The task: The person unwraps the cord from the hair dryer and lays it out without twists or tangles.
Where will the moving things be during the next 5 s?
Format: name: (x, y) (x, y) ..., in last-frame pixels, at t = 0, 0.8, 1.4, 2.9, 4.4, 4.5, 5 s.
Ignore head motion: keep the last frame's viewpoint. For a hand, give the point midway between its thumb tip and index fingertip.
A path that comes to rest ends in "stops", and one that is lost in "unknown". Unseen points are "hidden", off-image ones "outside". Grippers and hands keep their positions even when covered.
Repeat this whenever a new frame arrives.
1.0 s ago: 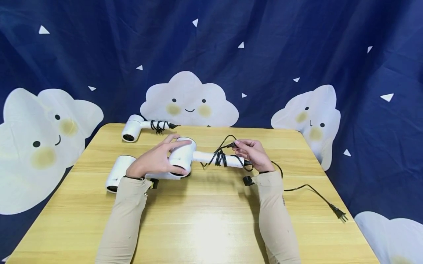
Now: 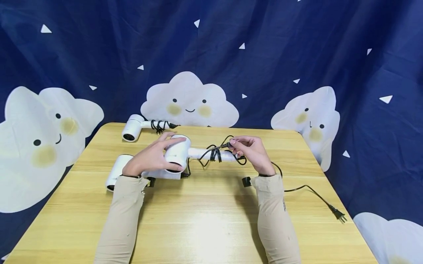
white hair dryer with black cord: (189, 153) (185, 150) (181, 148) (178, 144) (186, 151) stops
left hand: (183, 154) (179, 151) (175, 149) (170, 146) (180, 152) stops
right hand: (230, 142) (221, 151) (212, 163) (210, 164) (233, 143) (234, 142) (236, 138)

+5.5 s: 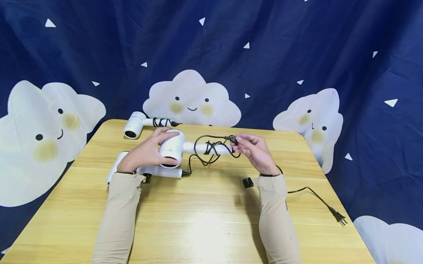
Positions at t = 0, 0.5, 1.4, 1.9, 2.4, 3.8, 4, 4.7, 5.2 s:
white hair dryer with black cord: (184, 147) (180, 145) (177, 143) (178, 143) (179, 143) (183, 145) stops
left hand: (177, 148) (172, 146) (169, 144) (169, 144) (170, 144) (175, 146) stops
right hand: (234, 137) (228, 146) (226, 163) (227, 163) (229, 162) (240, 142) (241, 140) (245, 133) (243, 131)

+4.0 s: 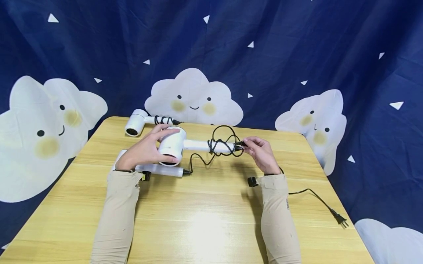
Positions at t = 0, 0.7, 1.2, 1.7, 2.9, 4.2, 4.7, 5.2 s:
right hand: (243, 140) (248, 133) (246, 132) (239, 135) (224, 149) (232, 158) (240, 153) (252, 146)

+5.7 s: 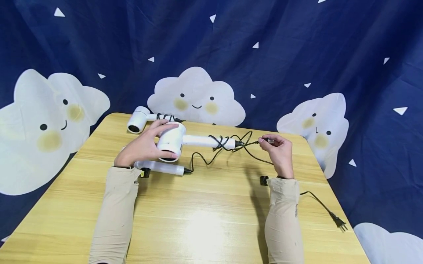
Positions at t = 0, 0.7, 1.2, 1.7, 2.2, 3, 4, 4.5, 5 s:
right hand: (260, 139) (268, 132) (265, 127) (257, 132) (246, 151) (228, 162) (244, 155) (259, 136) (274, 125)

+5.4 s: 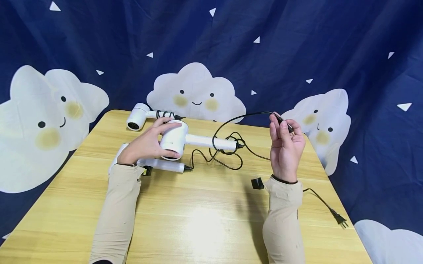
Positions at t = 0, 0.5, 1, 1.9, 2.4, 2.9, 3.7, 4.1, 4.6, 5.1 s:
white hair dryer with black cord: (187, 139) (186, 138) (184, 137) (180, 132) (177, 129) (178, 128) (177, 129) (178, 131) (184, 135) (189, 139)
left hand: (178, 141) (178, 140) (176, 139) (173, 135) (170, 133) (169, 132) (169, 133) (170, 134) (174, 137) (178, 141)
right hand: (285, 122) (294, 128) (304, 146) (285, 200) (280, 247) unknown

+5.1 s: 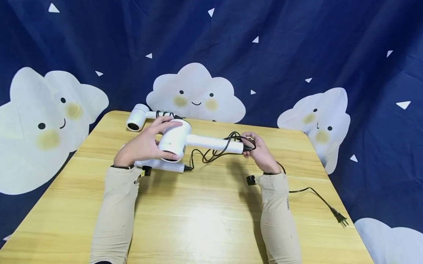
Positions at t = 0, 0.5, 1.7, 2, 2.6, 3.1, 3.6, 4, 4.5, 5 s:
white hair dryer with black cord: (188, 139) (189, 141) (175, 136) (171, 129) (170, 126) (176, 127) (182, 133) (186, 140) (182, 143) (171, 135)
left hand: (178, 141) (179, 142) (167, 136) (162, 131) (162, 129) (166, 130) (172, 135) (175, 141) (171, 143) (160, 137)
right hand: (240, 138) (253, 127) (278, 123) (275, 123) (266, 125) (238, 136) (225, 139) (234, 134) (252, 126) (272, 126)

